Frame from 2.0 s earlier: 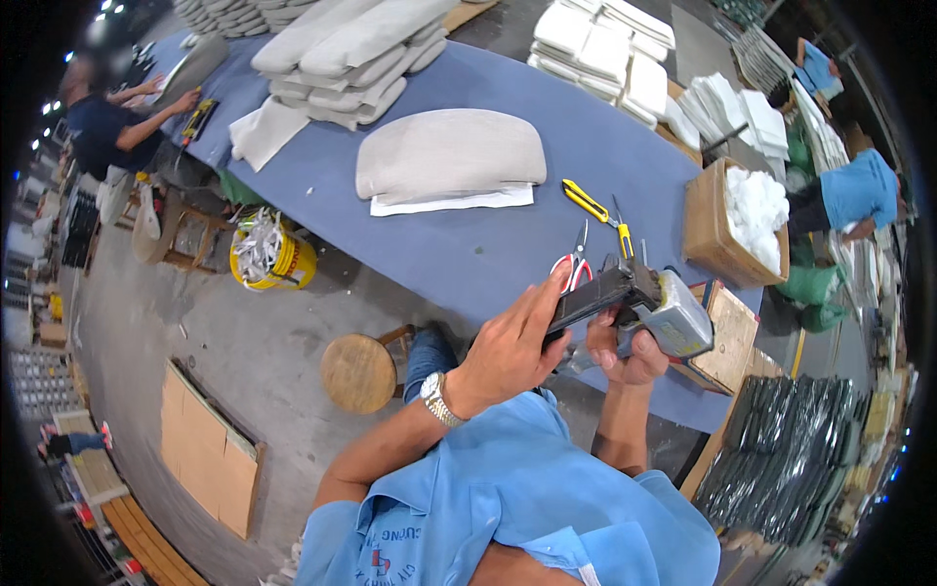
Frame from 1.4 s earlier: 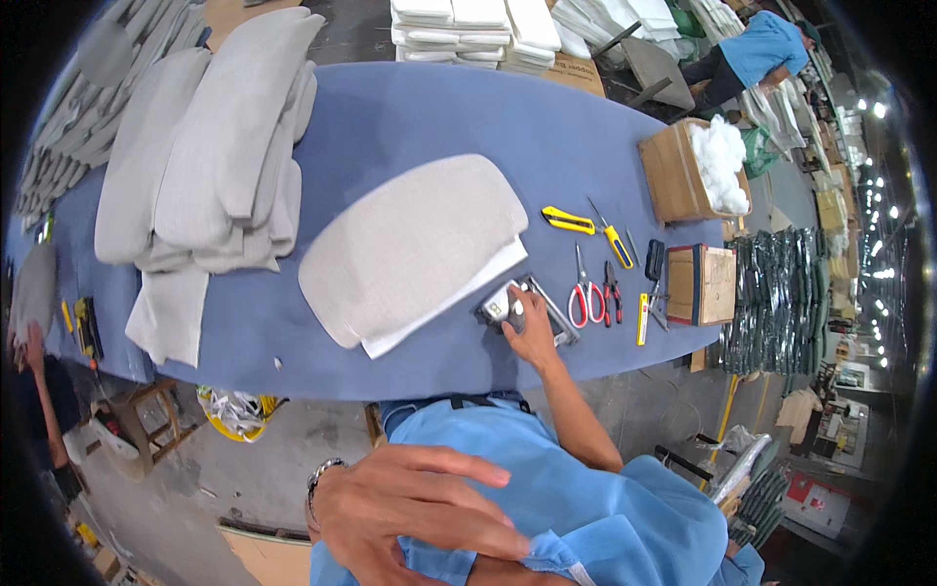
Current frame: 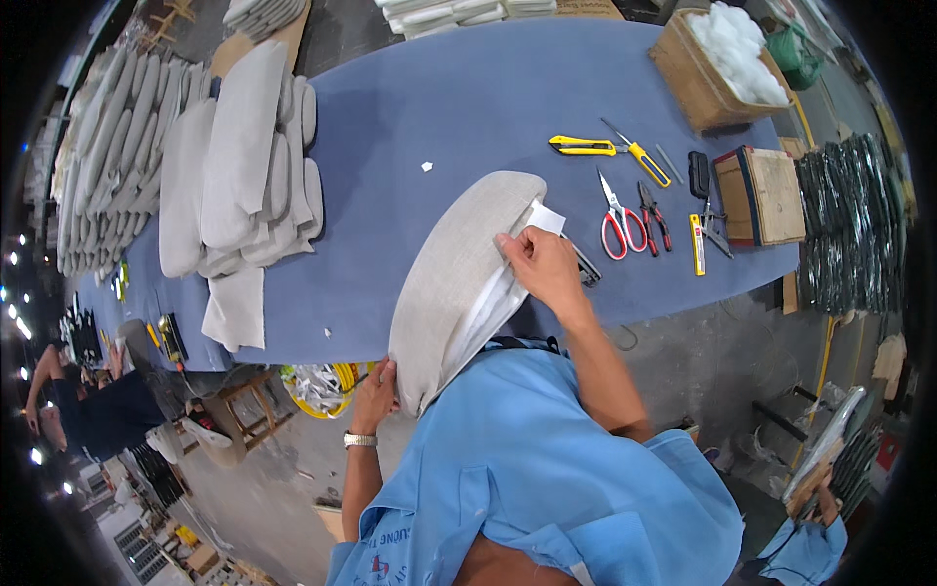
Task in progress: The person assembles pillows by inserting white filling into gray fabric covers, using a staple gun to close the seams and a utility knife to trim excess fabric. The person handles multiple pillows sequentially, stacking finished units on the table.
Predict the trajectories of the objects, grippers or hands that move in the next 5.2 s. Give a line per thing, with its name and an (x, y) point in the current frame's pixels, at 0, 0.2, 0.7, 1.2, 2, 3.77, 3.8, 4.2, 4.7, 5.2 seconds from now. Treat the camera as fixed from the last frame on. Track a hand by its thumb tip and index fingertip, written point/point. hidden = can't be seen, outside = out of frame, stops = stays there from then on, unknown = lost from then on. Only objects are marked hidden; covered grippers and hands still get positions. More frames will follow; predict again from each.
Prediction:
silver pneumatic staple gun: (581, 270) (581, 270) (581, 270) (581, 270) (559, 268) (542, 274) (541, 271) (523, 255) (526, 263) (529, 267)
gray cushion with white lining: (461, 281) (457, 281) (447, 277) (429, 268) (459, 269) (445, 272) (444, 269) (441, 282) (449, 272) (448, 271)
left hand: (394, 363)/(391, 367) (392, 315)/(380, 307) (455, 204)/(464, 188) (444, 193)/(454, 181) (472, 229)/(448, 188) (476, 262)/(462, 201) (478, 261)/(463, 202) (443, 224)/(449, 204) (470, 264)/(446, 211) (469, 269)/(447, 211)
right hand: (497, 241)/(519, 255) (490, 235)/(517, 252) (482, 218)/(490, 242) (465, 201)/(464, 221) (527, 283)/(545, 243) (521, 277)/(521, 259) (520, 277)/(519, 259) (509, 276)/(512, 251) (510, 282)/(515, 259) (512, 287)/(518, 262)

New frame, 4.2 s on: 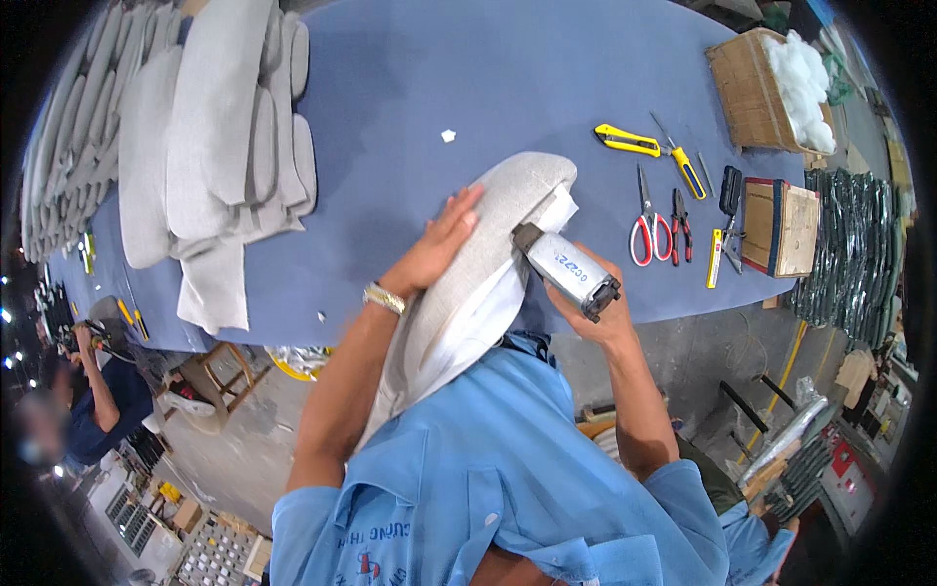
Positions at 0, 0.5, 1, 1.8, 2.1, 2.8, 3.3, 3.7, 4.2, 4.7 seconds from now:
silver pneumatic staple gun: (564, 270) (565, 278) (567, 282) (561, 295) (561, 302) (595, 297) (573, 294) (552, 318) (551, 323) (547, 324)
gray cushion with white lining: (461, 278) (475, 272) (471, 270) (468, 270) (466, 274) (465, 294) (475, 291) (481, 280) stops
left hand: (473, 220)/(476, 189) (501, 270)/(478, 204) (498, 273)/(479, 204) (492, 282)/(486, 206) (494, 280)/(487, 207) (528, 272)/(519, 215) (505, 295)/(485, 236) (491, 302)/(467, 239) (483, 304)/(465, 239) (485, 306)/(468, 238)
right hand: (547, 292)/(553, 265) (546, 298)/(553, 272) (549, 305)/(557, 277) (545, 316)/(548, 293) (546, 317)/(549, 294) (570, 317)/(574, 304) (552, 308)/(550, 291) (540, 329)/(543, 313) (535, 334)/(538, 318) (530, 339)/(535, 324)

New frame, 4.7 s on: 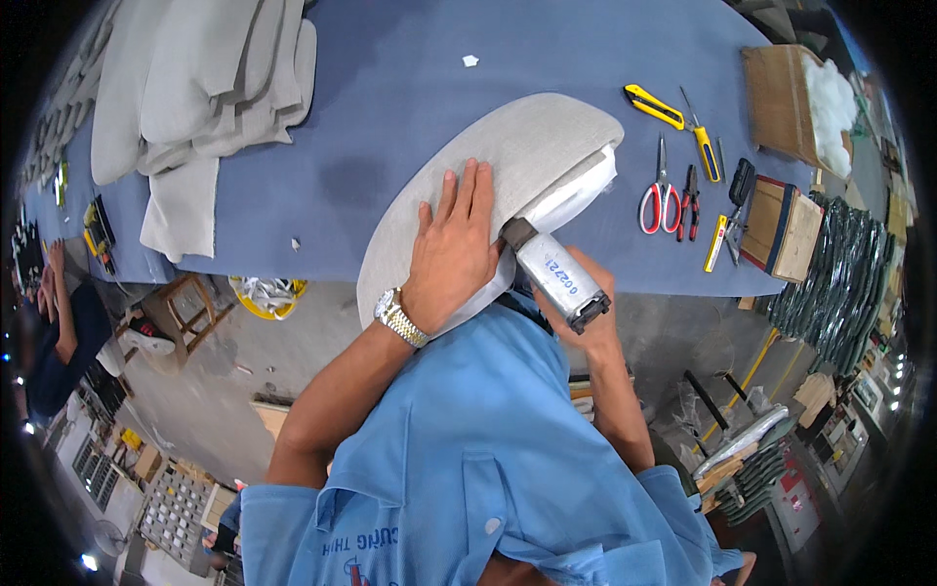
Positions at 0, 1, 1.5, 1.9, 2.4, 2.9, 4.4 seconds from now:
silver pneumatic staple gun: (555, 272) (545, 257) (538, 279) (534, 287) (524, 292) (523, 289) (523, 283)
left hand: (486, 244)/(482, 164) (479, 245)/(464, 175) (470, 259)/(450, 181) (469, 258)/(450, 181) (464, 260)/(454, 182) (459, 253)/(458, 178) (457, 268)/(431, 193)
right hand: (535, 285)/(543, 270) (527, 278)/(534, 245) (523, 295)/(528, 271) (518, 301)/(525, 278) (512, 310)/(517, 283) (508, 304)/(510, 279) (509, 302)/(511, 276)

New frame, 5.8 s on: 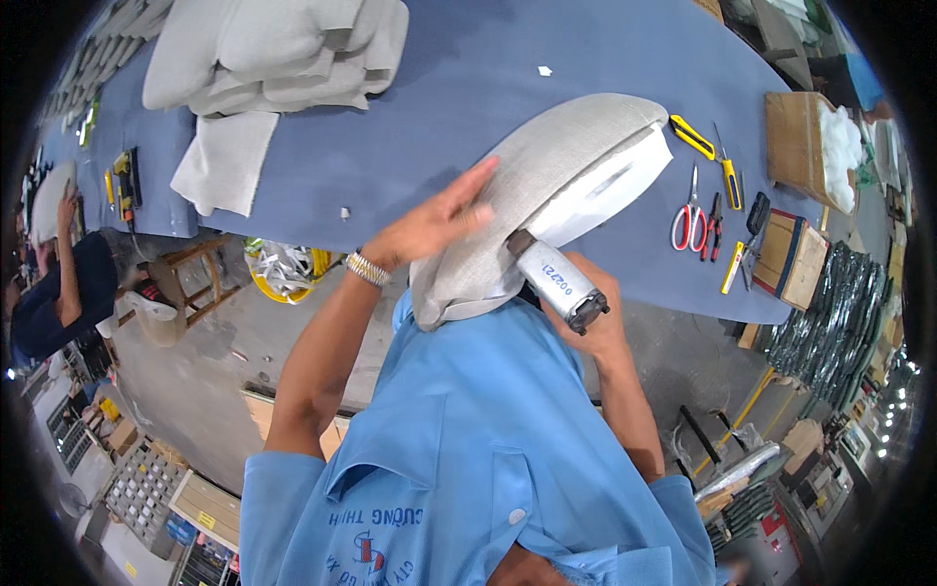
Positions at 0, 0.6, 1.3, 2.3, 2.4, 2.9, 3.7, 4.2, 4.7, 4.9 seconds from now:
silver pneumatic staple gun: (556, 278) (518, 255) (502, 249) (490, 276) (489, 276) (484, 282) (472, 291) (462, 298) stops
gray cushion with white lining: (534, 198) (536, 182) (526, 181) (528, 193) (528, 192) (534, 193) (531, 190) (526, 193) (517, 198) (520, 199)
left hand: (492, 215)/(489, 159) (484, 242)/(482, 169) (475, 247)/(475, 169) (472, 262)/(486, 178) (470, 265)/(490, 175) (465, 271)/(467, 187) (463, 274)/(463, 189) (451, 272)/(465, 188) (438, 286)/(451, 192) (444, 287)/(439, 205)
right hand: (541, 297)/(547, 268) (517, 276)/(525, 252) (510, 284)/(517, 262) (502, 315)/(513, 282) (500, 311)/(509, 282) (492, 306)/(504, 283) (485, 323)/(497, 294) (479, 331)/(492, 300) (471, 323)/(485, 291) (472, 321)/(483, 292)

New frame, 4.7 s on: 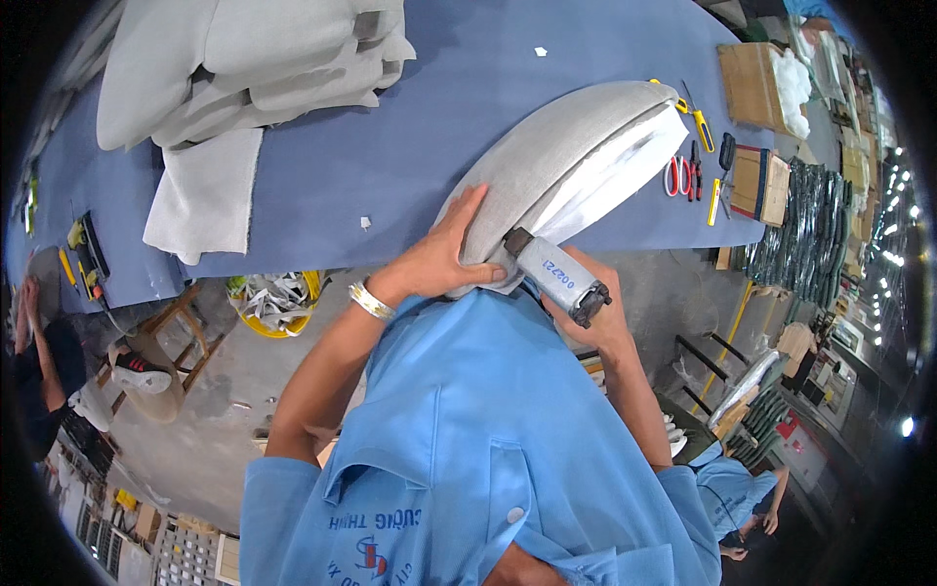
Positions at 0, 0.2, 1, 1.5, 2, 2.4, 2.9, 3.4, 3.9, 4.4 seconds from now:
silver pneumatic staple gun: (556, 274) (552, 279) (546, 295) (531, 294) (537, 301) (526, 307) (615, 260) (616, 186) stops
gray cushion with white lining: (556, 176) (556, 176) (558, 174) (561, 174) (555, 179) (555, 175) (567, 170) (545, 172) (613, 44) (560, 135)
left hand: (497, 274)/(485, 180) (498, 274)/(475, 195) (489, 272)/(485, 197) (480, 277)/(475, 193) (477, 286)/(473, 205) (471, 284)/(467, 210) (487, 271)/(472, 204) (499, 280)/(483, 230) (681, 411)/(677, 343) (755, 566)/(793, 555)
right hand: (543, 301)/(548, 267) (542, 298)/(545, 269) (533, 315)/(540, 286) (521, 313)/(526, 279) (525, 321)/(531, 289) (518, 326)/(520, 294) (607, 282)/(611, 252) (585, 131)/(564, 128) (662, 107)/(646, 56) (553, 226)/(521, 209)

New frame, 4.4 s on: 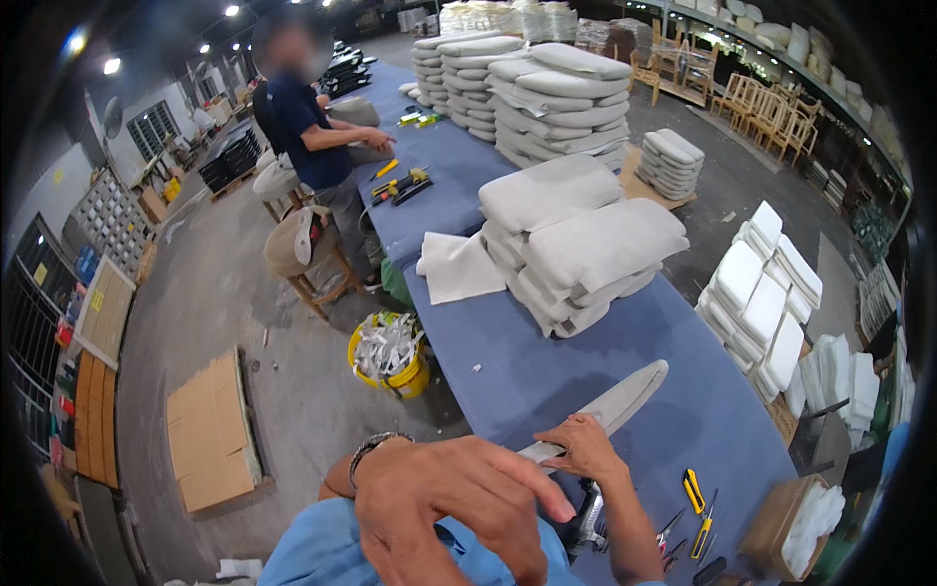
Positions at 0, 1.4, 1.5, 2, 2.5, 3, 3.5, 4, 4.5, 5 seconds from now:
gray cushion with white lining: (600, 418) (586, 425) (582, 414) (616, 423) (625, 422) stops
yellow and black utility knife: (693, 491) (693, 491) (693, 491) (701, 483) (739, 443) (727, 409) (703, 406) (700, 401) (697, 402) (693, 412)
left hand: outside (587, 424)/(595, 380) (590, 413)/(592, 368) (629, 399)/(636, 363) (671, 381)/(668, 360) (674, 376)/(667, 367) (671, 367)/(663, 369) (671, 368)/(665, 369) (670, 366)/(661, 369) (670, 359)/(664, 363)
right hand: (548, 458)/(545, 433) (664, 554)/(667, 552) (673, 544)/(677, 543) (688, 500)/(700, 493) (723, 444)/(721, 436) (706, 400)/(714, 393) (683, 392)/(690, 384) (683, 388)/(687, 381) (681, 388)/(683, 382) (676, 397)/(679, 394)

